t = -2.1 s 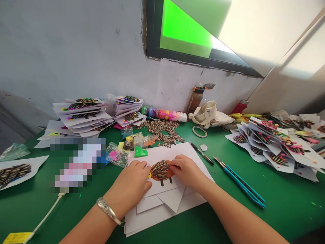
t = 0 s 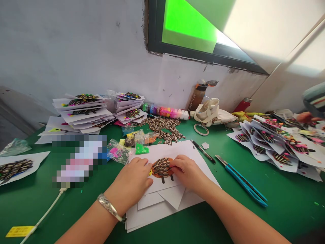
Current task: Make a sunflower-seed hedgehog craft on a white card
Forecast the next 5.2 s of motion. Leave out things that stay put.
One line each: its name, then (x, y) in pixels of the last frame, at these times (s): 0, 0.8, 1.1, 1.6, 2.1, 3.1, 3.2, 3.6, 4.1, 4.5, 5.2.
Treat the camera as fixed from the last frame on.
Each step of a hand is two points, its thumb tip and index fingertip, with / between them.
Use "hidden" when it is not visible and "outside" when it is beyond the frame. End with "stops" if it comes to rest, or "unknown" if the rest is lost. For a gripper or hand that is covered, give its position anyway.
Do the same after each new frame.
striped sunflower seed: hidden hidden hidden (183, 137) (184, 138) (169, 172) (169, 172) (170, 171) (170, 171) (170, 171) hidden
right hand: (174, 167)/(169, 172) (174, 168)/(169, 170) (174, 168)/(172, 173) (188, 140)/(184, 143) (187, 139)/(183, 141) (175, 171)/(170, 178) (174, 171)/(169, 179) (175, 171)/(171, 174) (175, 170)/(172, 177) (176, 169)/(173, 175) (179, 160)/(176, 164)

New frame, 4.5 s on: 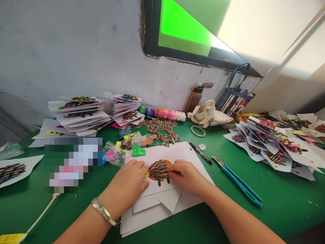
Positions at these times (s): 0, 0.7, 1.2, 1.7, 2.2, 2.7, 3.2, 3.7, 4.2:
striped sunflower seed: hidden hidden hidden (169, 141) (167, 160) (167, 161) (166, 160) (167, 161) hidden
right hand: (173, 171)/(170, 177) (176, 162)/(173, 166) (171, 131)/(168, 132) (174, 142)/(168, 142) (172, 159)/(168, 161) (173, 159)/(168, 162) (171, 160)/(167, 160) (173, 160)/(170, 165) (174, 139)/(172, 140)

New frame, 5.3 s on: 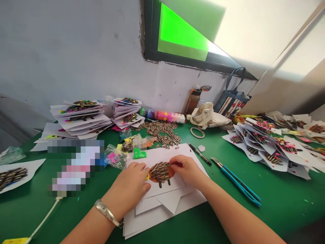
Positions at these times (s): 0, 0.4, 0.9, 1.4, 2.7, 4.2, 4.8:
right hand: (175, 166)/(169, 166) (174, 165)/(169, 169) (172, 166)/(168, 171) (173, 165)/(171, 171) (175, 168)/(171, 171) (174, 169)/(174, 175) (178, 162)/(176, 167)

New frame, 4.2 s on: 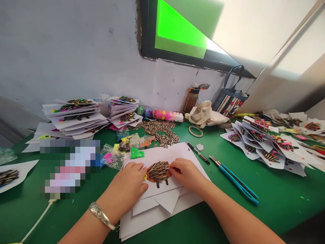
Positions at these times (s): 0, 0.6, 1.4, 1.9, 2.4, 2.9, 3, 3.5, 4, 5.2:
striped sunflower seed: hidden hidden (175, 139) (168, 170) (170, 171) (168, 172) (167, 172) (169, 172) hidden hidden
right hand: (172, 169)/(172, 175) (176, 162)/(174, 166) (178, 141)/(175, 144) (173, 172)/(168, 173) (175, 172)/(169, 173) (173, 172)/(168, 176) (173, 173)/(167, 176) (175, 172)/(171, 176) (176, 168)/(174, 171) (179, 138)/(174, 139)

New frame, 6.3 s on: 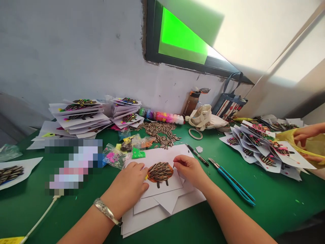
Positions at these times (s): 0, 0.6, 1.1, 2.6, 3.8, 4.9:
striped sunflower seed: hidden hidden hidden (170, 141) (173, 167) (173, 166)
right hand: (175, 164)/(173, 165) (175, 165)/(171, 166) (174, 165)/(170, 167) (174, 143)/(169, 143) (177, 168)/(173, 169) (177, 166)/(171, 166)

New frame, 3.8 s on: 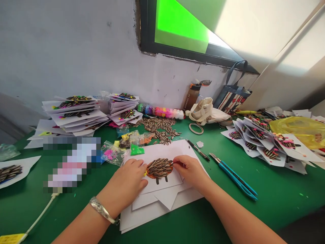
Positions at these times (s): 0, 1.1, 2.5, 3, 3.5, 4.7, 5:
striped sunflower seed: hidden hidden (178, 155) (173, 165) (172, 167) hidden hidden
right hand: (176, 164)/(173, 166) (176, 162)/(170, 162) (180, 152)/(175, 152) (177, 166)/(173, 169) (175, 167)/(171, 171) (180, 168)/(176, 172) (181, 165)/(178, 168)

